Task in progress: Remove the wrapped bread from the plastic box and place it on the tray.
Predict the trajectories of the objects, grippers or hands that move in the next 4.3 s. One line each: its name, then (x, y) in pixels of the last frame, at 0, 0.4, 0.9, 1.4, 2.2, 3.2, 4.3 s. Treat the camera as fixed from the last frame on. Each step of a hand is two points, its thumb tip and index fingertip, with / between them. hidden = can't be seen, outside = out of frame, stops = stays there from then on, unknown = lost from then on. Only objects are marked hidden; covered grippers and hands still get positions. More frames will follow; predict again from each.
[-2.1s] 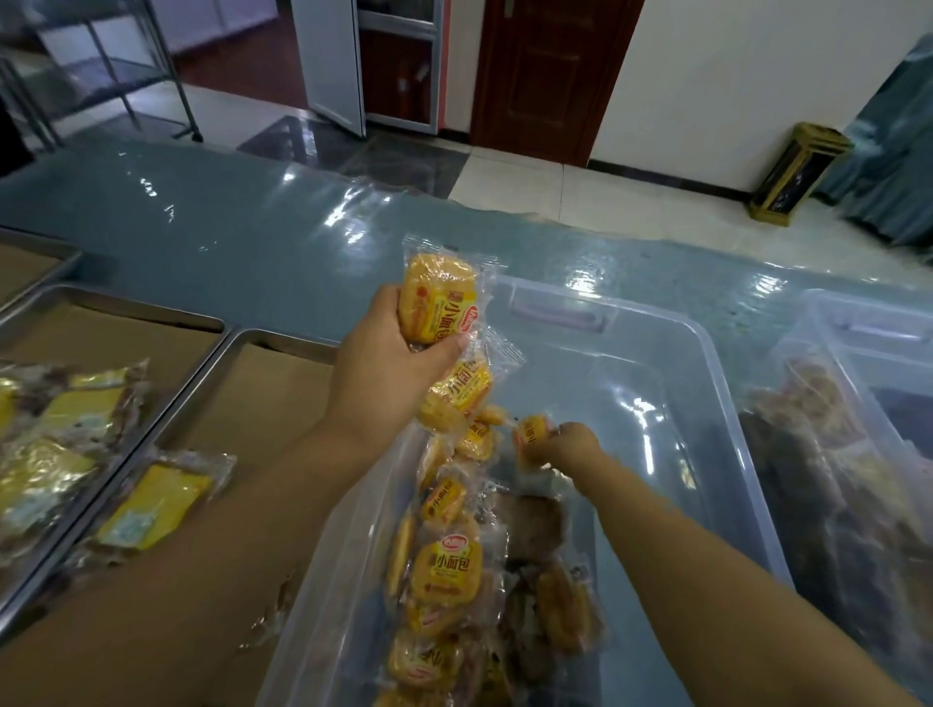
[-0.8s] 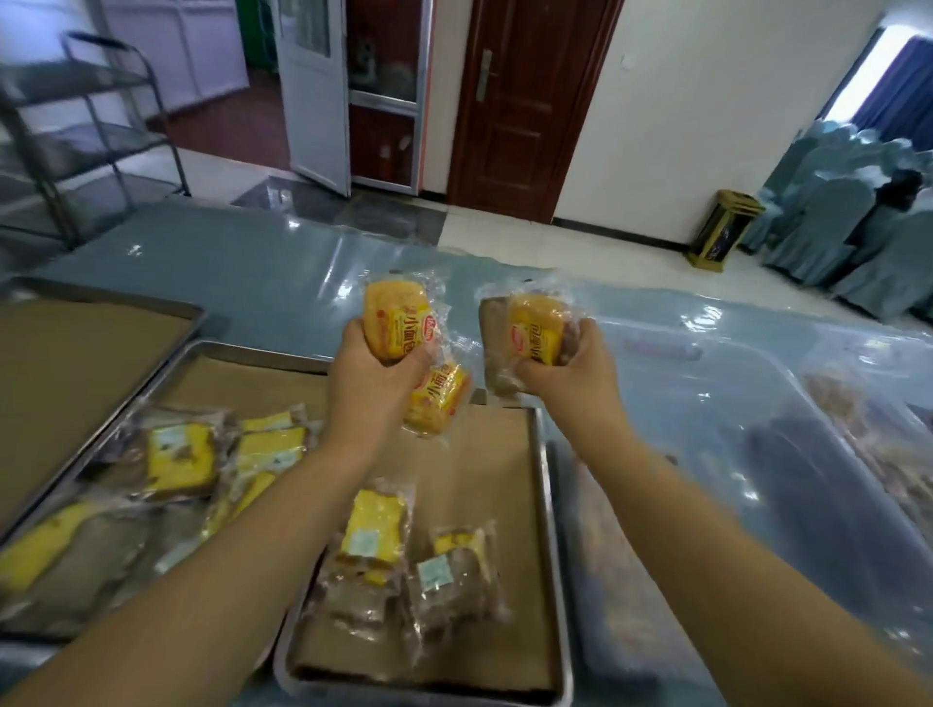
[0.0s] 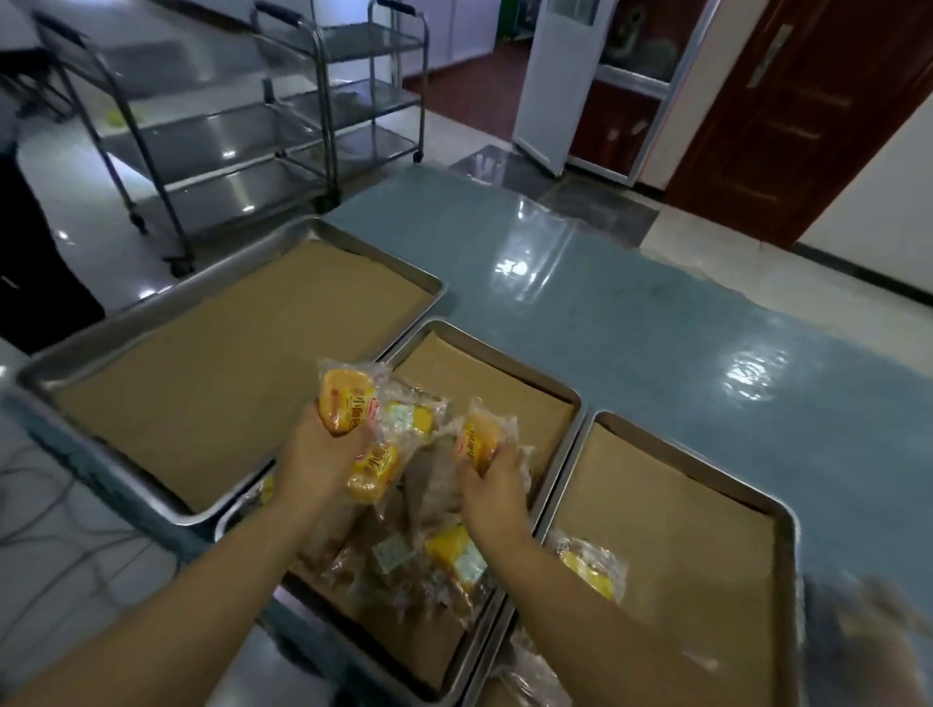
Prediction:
pair of yellow wrapped buns: (357, 430) (322, 397) (230, 400) (217, 388) stops
yellow wrapped bun: (480, 440) (393, 384) (268, 392) (239, 402) stops
left hand: (376, 422)/(349, 418) (324, 382)/(301, 375) (195, 343)/(190, 349) (303, 346)/(312, 324) outside outside outside
right hand: (462, 453)/(476, 458) (375, 389)/(390, 391) (249, 404)/(279, 359) (324, 388)/(340, 362) outside outside outside

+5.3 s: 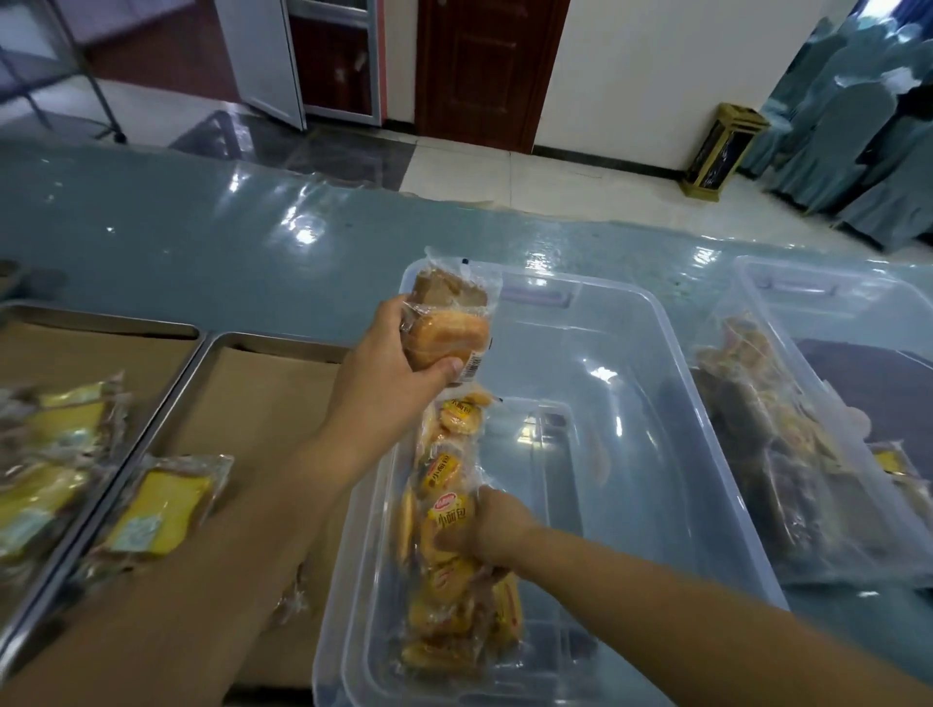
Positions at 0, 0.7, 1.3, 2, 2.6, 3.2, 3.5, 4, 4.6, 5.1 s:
wrapped bun and brown bread slice: (448, 321) (203, 324) outside outside outside outside outside hidden hidden hidden
pair of yellow wrapped buns: (448, 528) (319, 341) outside outside outside outside hidden hidden hidden hidden
left hand: (463, 358)/(429, 303) (200, 378)/(112, 329) outside outside outside outside outside outside (182, 518)/(216, 493) (444, 393)/(459, 372)
right hand: (427, 533)/(442, 510) (317, 338)/(349, 304) outside outside outside outside outside outside (298, 679)/(298, 641) (494, 524)/(499, 513)

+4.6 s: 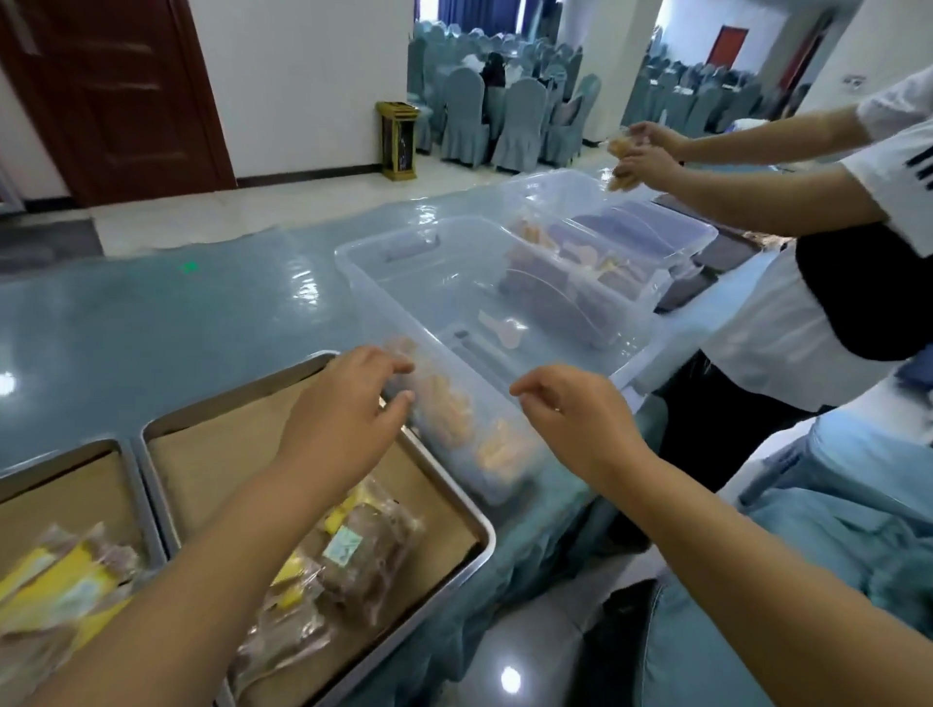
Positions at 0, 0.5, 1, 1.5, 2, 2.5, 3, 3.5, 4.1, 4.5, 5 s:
pair of yellow wrapped buns: (445, 408) (445, 408) (439, 406) (432, 395) (436, 384) (436, 262) (360, 260) (360, 270) (359, 264) (238, 316) outside
small bunch of wrapped buns: (411, 345) (411, 345) (411, 345) (411, 345) (411, 345) (411, 348) (411, 351) (408, 340) (414, 298) (321, 252) outside
left hand: (403, 391)/(411, 368) (440, 298)/(436, 285) (441, 299)/(442, 288) (431, 306)/(437, 293) (434, 302)/(436, 293) (458, 246)/(420, 220) (374, 238)/(336, 219) (371, 245)/(339, 228) (372, 240)/(343, 220) (249, 284)/(196, 268) outside
right hand: (526, 392)/(509, 391) (507, 354)/(501, 354) (460, 399)/(466, 388) (434, 394)/(442, 382) (441, 375)/(430, 359) (452, 257)/(445, 247) (416, 361)/(398, 330) (435, 360)/(406, 344) (436, 286)/(433, 285) (363, 238)/(358, 229) outside

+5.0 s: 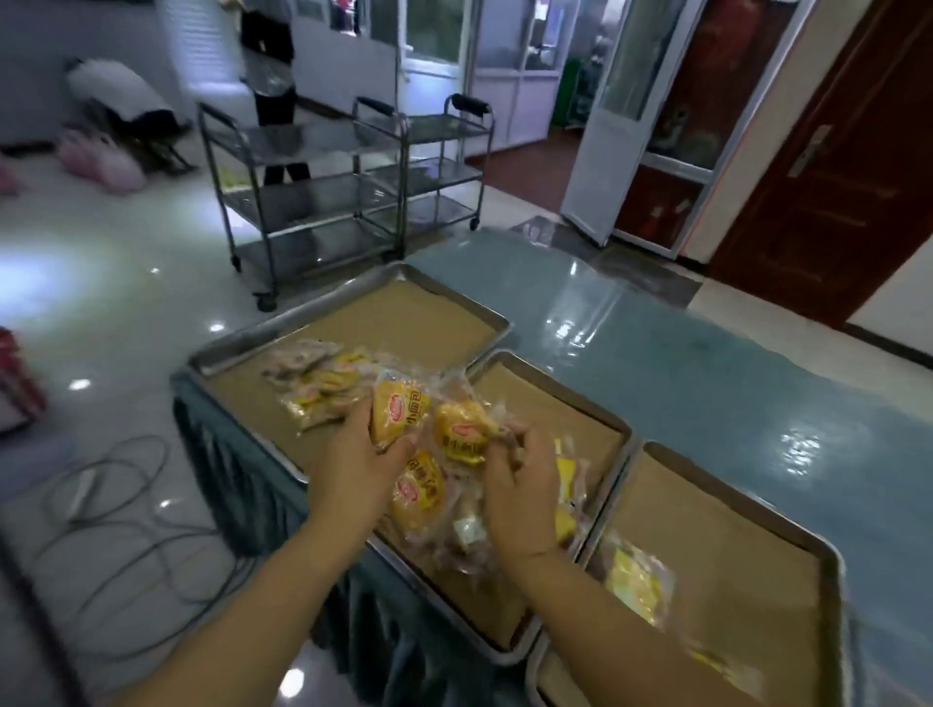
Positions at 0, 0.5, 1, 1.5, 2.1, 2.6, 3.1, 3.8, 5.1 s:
pair of yellow wrapped buns: (407, 445) (304, 387) (327, 320) (347, 322) hidden hidden hidden hidden hidden
small bunch of wrapped buns: (466, 429) (339, 368) (341, 338) (338, 352) hidden hidden hidden hidden hidden
left hand: (419, 428)/(404, 401) (314, 377)/(300, 346) (333, 322)/(330, 301) (335, 337)/(345, 320) (385, 314)/(400, 298) (524, 455)/(556, 443) outside outside outside
right hand: (496, 438)/(489, 436) (346, 375)/(337, 350) (321, 352)/(338, 311) (328, 362)/(356, 318) (369, 340)/(387, 326) (522, 500)/(526, 486) outside outside outside

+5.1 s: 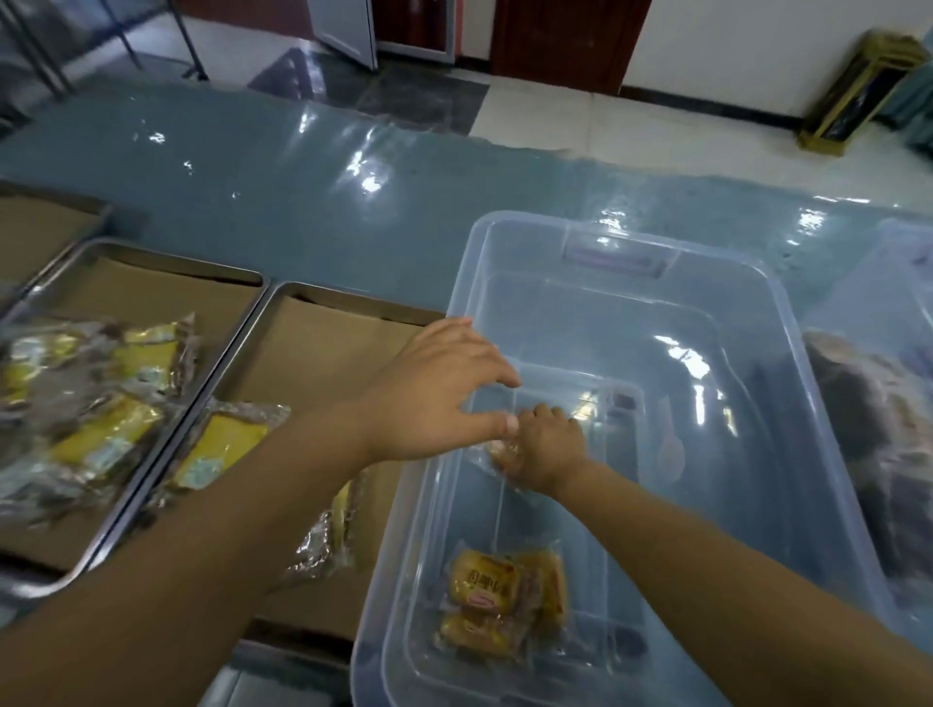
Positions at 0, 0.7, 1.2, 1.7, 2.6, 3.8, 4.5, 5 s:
wrapped buns with barcode: (507, 455) (474, 584) (539, 618) (576, 423) (530, 403) (377, 309) outside outside
pair of yellow wrapped buns: (510, 609) (510, 609) (510, 609) (510, 609) (489, 607) (515, 437) outside outside
left hand: (522, 415)/(526, 373) (514, 401)/(524, 369) (514, 407)/(521, 380) (577, 451)/(566, 326) (532, 431)/(533, 365) (400, 343)/(344, 259) outside outside
right hand: (494, 449)/(522, 419) (459, 609)/(479, 585) (523, 626)/(536, 577) (579, 426)/(596, 379) (480, 586)/(484, 551) (496, 423)/(524, 397) outside outside

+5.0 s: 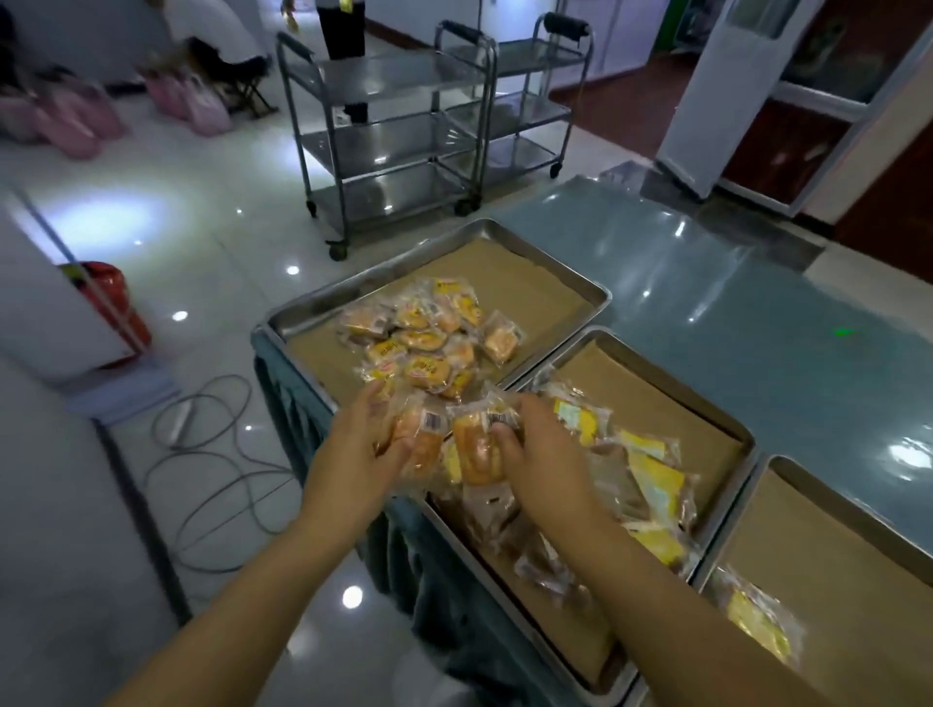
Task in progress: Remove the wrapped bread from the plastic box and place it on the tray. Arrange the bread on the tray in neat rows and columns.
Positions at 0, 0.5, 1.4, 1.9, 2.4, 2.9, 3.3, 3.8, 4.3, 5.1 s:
wrapped buns with barcode: (417, 437) (389, 361) (369, 360) (369, 360) hidden hidden hidden hidden hidden hidden
pair of yellow wrapped buns: (480, 442) (440, 367) (407, 371) (407, 371) (407, 371) hidden hidden hidden hidden hidden
yellow wrapped bun with red logo: (449, 289) (449, 289) (449, 289) (448, 281) (471, 270) (476, 261) (483, 249) (489, 240) (487, 234) (483, 228)
yellow wrapped bun with red logo: (466, 309) (466, 309) (466, 309) (466, 309) (478, 287) (508, 275) (510, 274) (519, 259) (517, 254) (515, 252)
left hand: (411, 437)/(385, 379) (386, 335)/(377, 309) (385, 316)/(405, 298) (430, 272)/(444, 265) (461, 267)/(475, 255) (467, 268)/(481, 252) (474, 262)/(489, 241) (486, 254)/(499, 239) (484, 262)/(499, 237) (506, 312)/(513, 307)
right hand: (495, 421)/(502, 402) (456, 342)/(460, 322) (415, 326)/(442, 306) (453, 301)/(469, 292) (472, 287)/(472, 285) (511, 285)/(509, 286) (498, 297)/(500, 279) (502, 286)/(510, 265) (506, 285)/(516, 260) (495, 326)/(501, 317)

